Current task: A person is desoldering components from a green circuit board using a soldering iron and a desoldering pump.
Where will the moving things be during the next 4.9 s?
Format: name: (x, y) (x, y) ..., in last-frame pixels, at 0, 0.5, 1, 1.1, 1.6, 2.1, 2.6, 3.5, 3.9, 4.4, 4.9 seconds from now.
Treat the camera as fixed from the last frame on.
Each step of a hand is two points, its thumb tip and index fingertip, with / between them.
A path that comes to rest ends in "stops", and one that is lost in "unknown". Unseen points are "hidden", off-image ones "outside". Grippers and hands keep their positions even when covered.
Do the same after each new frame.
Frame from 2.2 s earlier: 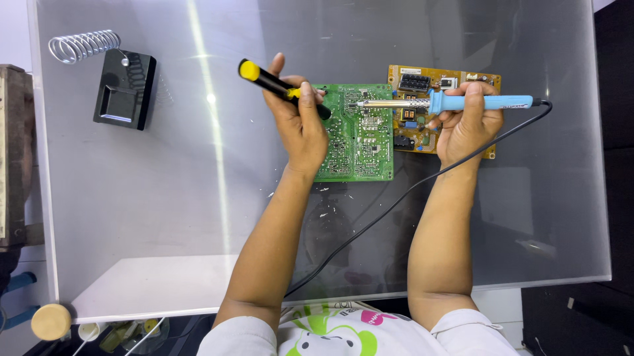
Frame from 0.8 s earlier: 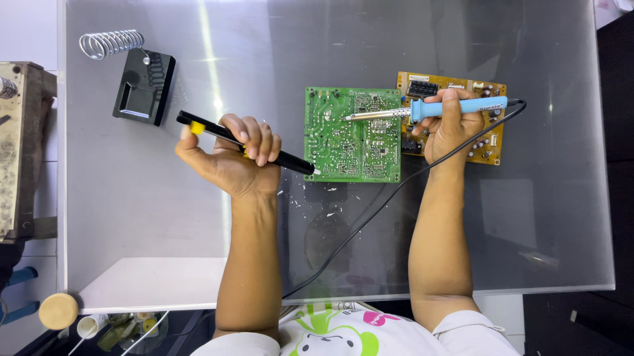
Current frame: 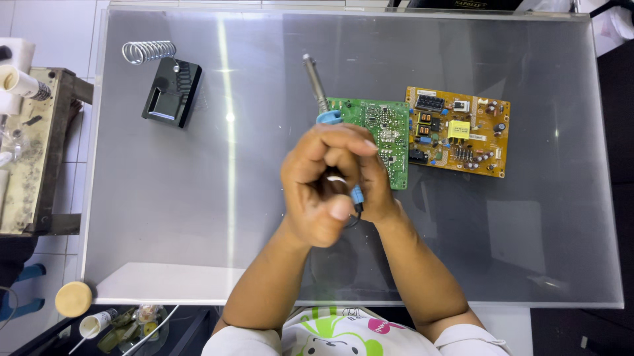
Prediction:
blue soldering iron: (331, 123) (350, 114) (354, 109) (369, 110) (448, 112) (435, 120) (433, 120) (433, 119) (432, 119) (432, 119) (445, 119)
black and yellow desoldering pump: (335, 180) (368, 184) (369, 178) (335, 177) (284, 118) (287, 122) (283, 123) (283, 119) (284, 115) (300, 104) (314, 103)
left hand: (337, 206)/(363, 146) (377, 186)/(380, 138) (377, 184)/(384, 140) (352, 178)/(348, 142) (252, 123)/(305, 111) (266, 109)/(296, 113) (282, 112)/(292, 110) (283, 110)/(291, 106) (286, 104)/(293, 100) (313, 98)/(307, 89) (326, 99)/(324, 87)
right hand: (324, 177)/(334, 151) (337, 180)/(339, 141) (357, 178)/(348, 139) (365, 163)/(358, 141) (479, 119)/(471, 97) (465, 106)/(455, 111) (465, 105)/(452, 110) (466, 105)/(451, 110) (462, 105)/(450, 108) (460, 104)/(448, 108) (479, 107)/(464, 108)

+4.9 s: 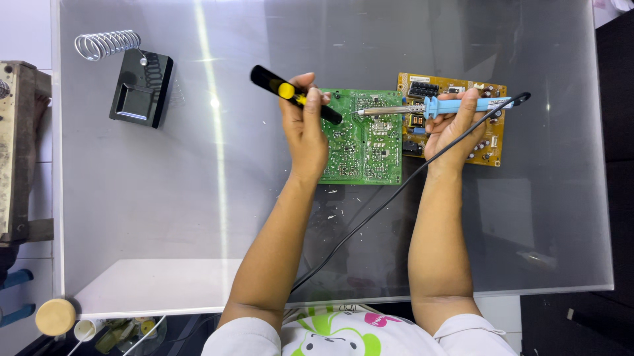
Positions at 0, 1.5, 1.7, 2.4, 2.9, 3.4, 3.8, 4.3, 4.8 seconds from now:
black and yellow desoldering pump: (299, 97) (262, 120) (269, 122) (271, 123) (269, 121) (278, 103) (282, 100) (289, 100) (310, 94)
left hand: (313, 92)/(310, 79) (275, 114)/(257, 102) (282, 115)/(264, 103) (283, 116)/(261, 99) (280, 115)/(259, 97) (289, 97)/(268, 79) (293, 94)/(274, 76) (301, 94)/(281, 75) (323, 92)/(311, 69)
right hand: (476, 94)/(460, 95) (462, 93)/(457, 92) (463, 91)/(454, 93) (457, 92)/(449, 94) (453, 92)/(447, 94) (448, 96)/(449, 97) (444, 97)/(449, 98) (445, 97)/(449, 96) (474, 94)/(471, 94)

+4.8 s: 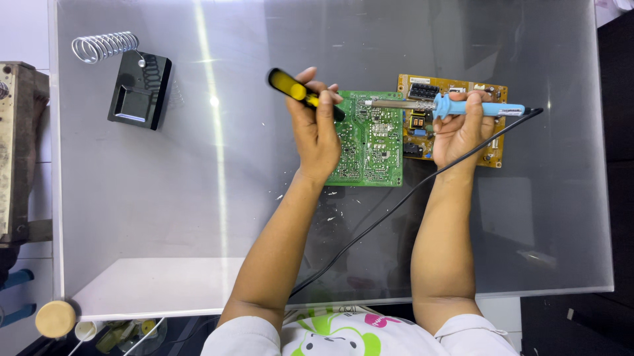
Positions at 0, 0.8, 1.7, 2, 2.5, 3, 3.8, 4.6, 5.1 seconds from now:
blue soldering iron: (450, 107) (440, 109) (425, 111) (424, 111) (421, 111) (405, 87) (397, 89) (430, 103) (458, 118)
black and yellow desoldering pump: (310, 97) (250, 146) (266, 132) (267, 132) (270, 129) (275, 123) (270, 112) (289, 107) (300, 121)
left hand: (323, 95)/(311, 73) (226, 135)/(249, 131) (276, 123)/(270, 116) (280, 124)/(272, 116) (286, 122)/(276, 114) (287, 122)/(283, 110) (283, 109)/(267, 93) (303, 104)/(292, 86) (277, 117)/(314, 118)
right hand: (475, 97)/(472, 96) (465, 96)/(462, 97) (445, 95)/(441, 97) (445, 95)/(441, 98) (437, 95)/(436, 95) (408, 69)/(412, 68) (394, 75)/(398, 63) (446, 89)/(447, 87) (492, 115)/(476, 110)

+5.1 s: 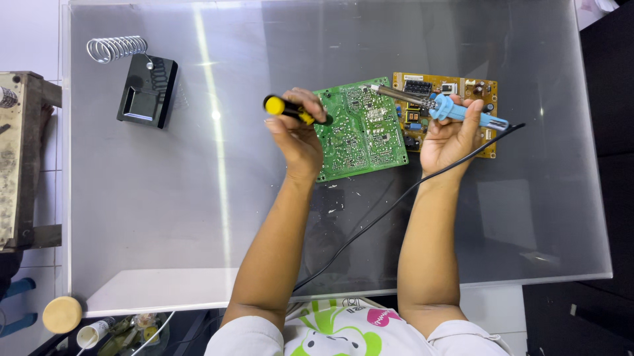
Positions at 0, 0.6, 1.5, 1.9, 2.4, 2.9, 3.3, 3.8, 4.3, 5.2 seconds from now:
blue soldering iron: (449, 110) (432, 117) (405, 128) (402, 127) (400, 127) (392, 126) (383, 119) (375, 114) (375, 112) (386, 115)
black and yellow desoldering pump: (299, 113) (265, 108) (254, 119) (252, 118) (252, 118) (256, 113) (253, 115) (252, 113) (254, 113) (262, 110)
left hand: (278, 108)/(313, 110) (242, 95)/(251, 85) (259, 111)/(239, 100) (257, 111)/(237, 100) (259, 110)/(239, 100) (263, 106)/(243, 93) (258, 105)/(235, 93) (259, 105)/(236, 92) (260, 104)/(238, 91) (270, 103)/(248, 88)
right hand: (481, 105)/(466, 101) (457, 109)/(445, 109) (425, 116)/(420, 119) (420, 117)/(416, 120) (417, 116)/(414, 119) (402, 113)/(404, 117) (385, 105)/(392, 110) (377, 101)/(384, 104) (373, 100)/(379, 101) (387, 105)/(392, 104)

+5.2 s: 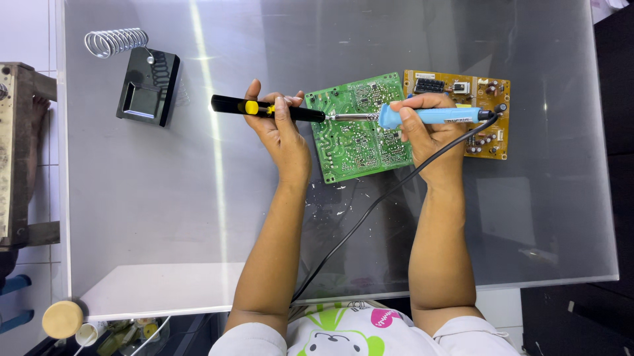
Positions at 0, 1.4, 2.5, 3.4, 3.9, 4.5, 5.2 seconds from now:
blue soldering iron: (399, 117) (436, 115) (351, 130) (399, 141) (404, 127) (410, 130) (410, 132)
black and yellow desoldering pump: (270, 110) (251, 124) (240, 145) (247, 139) (276, 145) (250, 138) (255, 139)
left hand: (279, 102)/(256, 86) (216, 107)/(228, 99) (177, 139)/(208, 127) (237, 120)/(233, 118) (266, 124)/(268, 120) (255, 128)/(234, 118) (264, 128)/(243, 118)
right hand: (401, 106)/(406, 105) (465, 104)/(456, 103) (342, 155)/(343, 154) (393, 154)/(403, 155) (427, 125)/(423, 122) (440, 123)/(430, 123) (437, 123)/(430, 125)

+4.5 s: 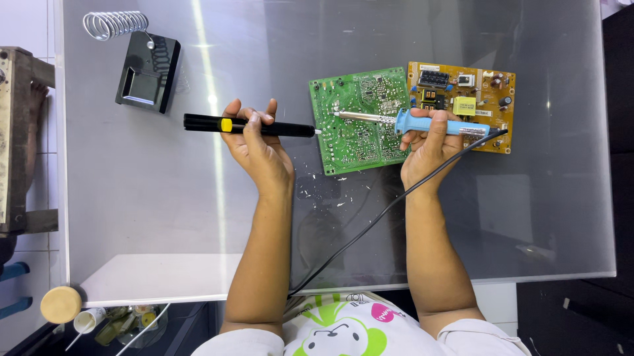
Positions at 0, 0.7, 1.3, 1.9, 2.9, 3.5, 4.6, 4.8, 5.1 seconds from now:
blue soldering iron: (413, 123) (413, 125) (397, 113) (385, 99) (427, 104) (428, 106) (366, 118) (360, 120) (360, 122)
black and yellow desoldering pump: (252, 127) (257, 127) (263, 112) (258, 110) (283, 99) (263, 131) (245, 135) (248, 138) (252, 137)
left hand: (256, 116)/(235, 106) (265, 117)/(244, 106) (274, 103)/(253, 90) (266, 100)/(240, 85) (296, 93)/(274, 72) (195, 140)/(268, 143) (192, 129)/(215, 123) (194, 131)/(217, 125) (200, 130)/(223, 126)
right hand: (444, 115)/(434, 115) (441, 116)/(434, 117) (407, 100)/(409, 105) (387, 83)/(393, 89) (455, 97)/(446, 96) (461, 98)/(448, 98) (356, 151)/(361, 144) (350, 148)/(349, 143) (352, 145)/(351, 147)

